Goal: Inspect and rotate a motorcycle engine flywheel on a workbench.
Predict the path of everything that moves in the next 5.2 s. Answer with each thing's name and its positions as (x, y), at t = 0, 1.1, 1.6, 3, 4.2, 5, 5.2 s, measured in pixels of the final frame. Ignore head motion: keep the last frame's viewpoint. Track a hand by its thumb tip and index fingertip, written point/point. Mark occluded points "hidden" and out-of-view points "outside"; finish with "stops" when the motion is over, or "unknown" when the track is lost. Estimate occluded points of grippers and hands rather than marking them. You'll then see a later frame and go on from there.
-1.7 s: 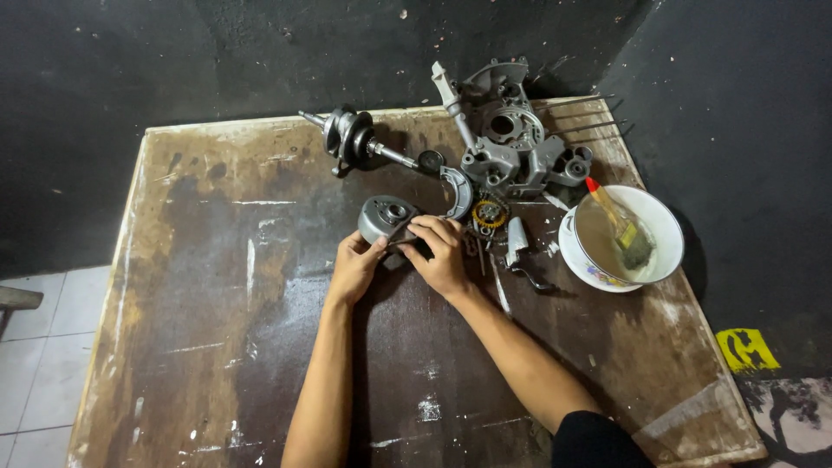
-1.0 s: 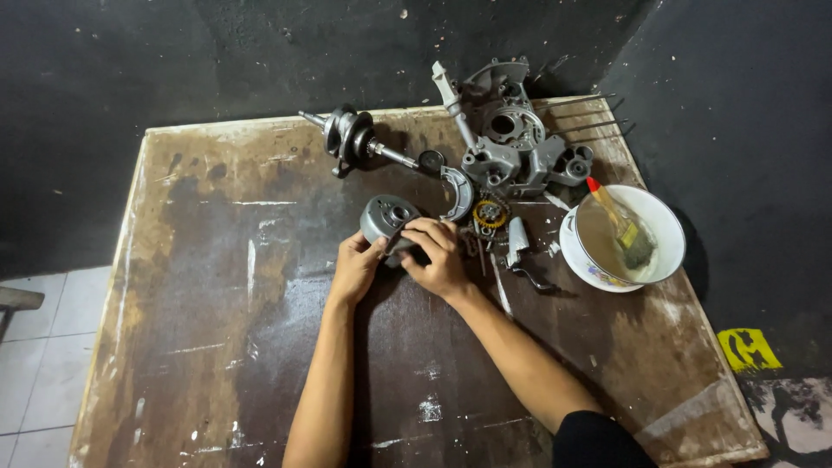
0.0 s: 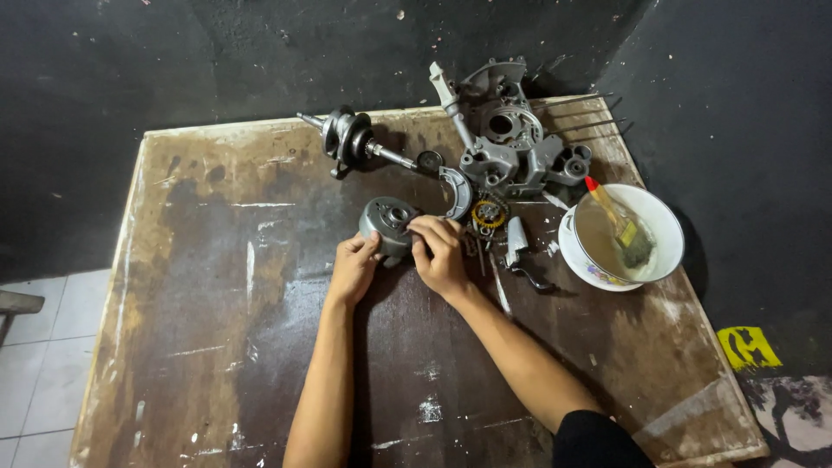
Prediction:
right hand: (414, 237)/(410, 228) (415, 238)/(411, 230) (423, 227)/(419, 223) (411, 240)/(408, 233) (414, 239)/(410, 231) (402, 250)/(406, 236) (403, 246)/(413, 227)

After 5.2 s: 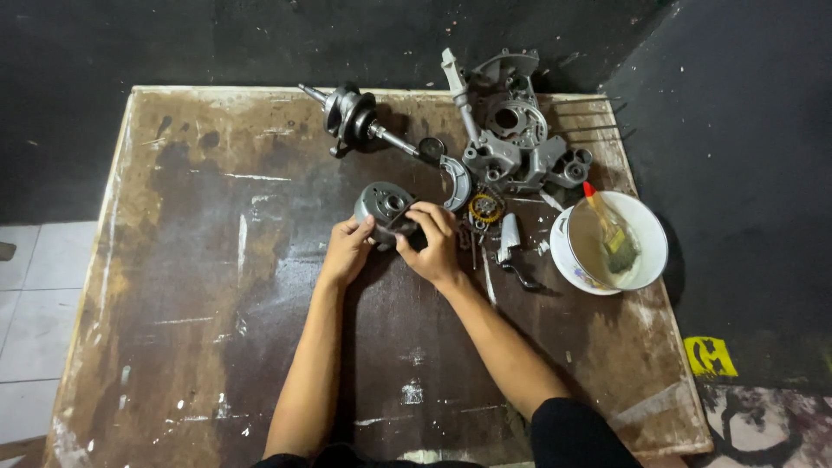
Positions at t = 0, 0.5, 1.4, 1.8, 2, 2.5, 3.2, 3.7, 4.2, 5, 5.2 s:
right hand: (399, 235)/(409, 216) (394, 239)/(406, 214) (393, 240)/(406, 215) (395, 239)/(411, 207) (394, 240)/(406, 215) (393, 244)/(402, 218) (393, 238)/(411, 208) (393, 243)/(404, 221) (388, 252)/(403, 222) (414, 218)/(415, 208) (409, 228)/(409, 221)

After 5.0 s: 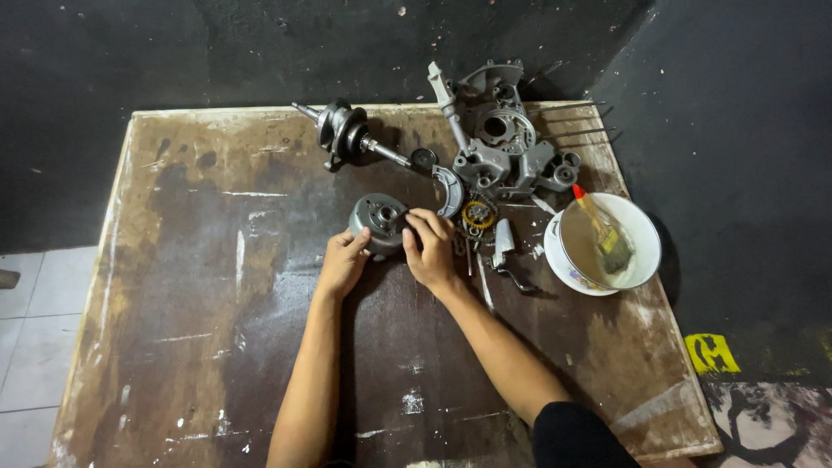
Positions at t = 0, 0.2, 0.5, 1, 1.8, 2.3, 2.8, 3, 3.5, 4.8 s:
left hand: (365, 229)/(378, 230) (369, 233)/(376, 232) (374, 236)/(377, 224) (378, 238)/(378, 225) (376, 236)/(379, 225) (375, 235)/(378, 224) (375, 235)/(378, 225) (375, 234)/(378, 225) (374, 235)/(377, 225) (349, 220)/(372, 229)
right hand: (406, 229)/(407, 219) (401, 239)/(402, 232) (400, 237)/(400, 232) (403, 235)/(401, 230) (408, 227)/(407, 219) (403, 233)/(403, 221) (402, 233)/(402, 223) (406, 228)/(409, 216) (399, 237)/(399, 225) (383, 248)/(395, 222)

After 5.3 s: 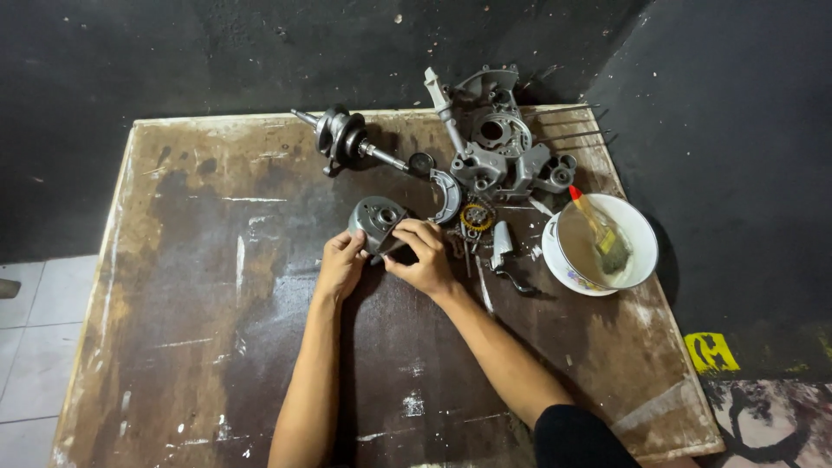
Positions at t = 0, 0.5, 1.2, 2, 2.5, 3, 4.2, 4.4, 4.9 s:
small dark piece of sandpaper: (390, 242) (398, 227) (397, 234) (399, 229) (399, 235) (402, 225) (396, 230) (403, 223) (397, 229)
right hand: (386, 257)/(394, 234) (390, 251)/(399, 219) (391, 247)/(399, 234) (402, 231)/(400, 224) (401, 238)/(399, 234) (406, 231)/(404, 222) (400, 238)/(398, 231) (406, 227)/(405, 221) (403, 236)/(399, 230)

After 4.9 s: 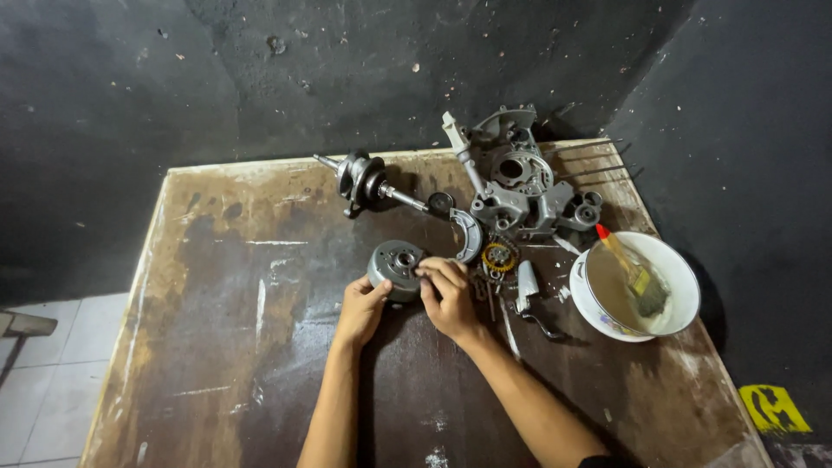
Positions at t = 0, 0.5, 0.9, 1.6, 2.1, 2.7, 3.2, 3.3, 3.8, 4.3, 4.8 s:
right hand: (423, 278)/(419, 273) (430, 278)/(424, 275) (422, 285)/(417, 278) (427, 276)/(423, 267) (422, 284)/(418, 275) (420, 286)/(418, 277) (399, 310)/(416, 273) stops

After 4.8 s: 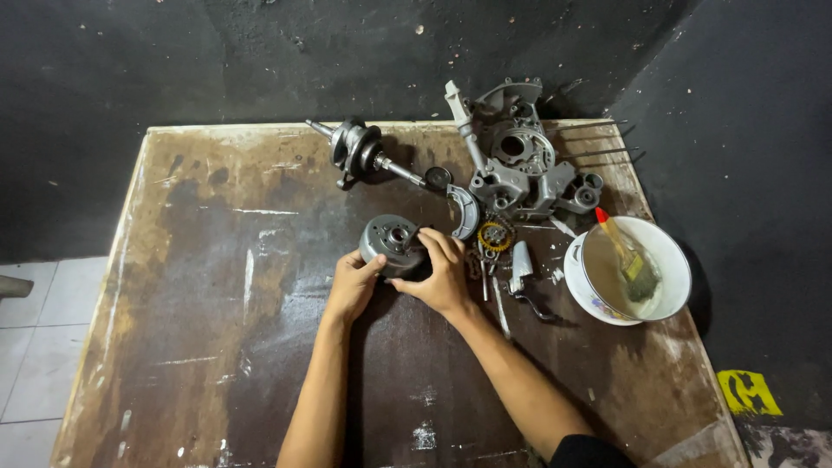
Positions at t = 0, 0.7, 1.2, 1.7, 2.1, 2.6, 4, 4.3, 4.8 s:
right hand: (395, 281)/(416, 236) (389, 288)/(412, 245) (398, 272)/(419, 239) (403, 274)/(412, 250) (399, 272)/(415, 241) (417, 254)/(412, 251) (414, 254)/(415, 245) (407, 267)/(414, 242) (390, 282)/(413, 245)

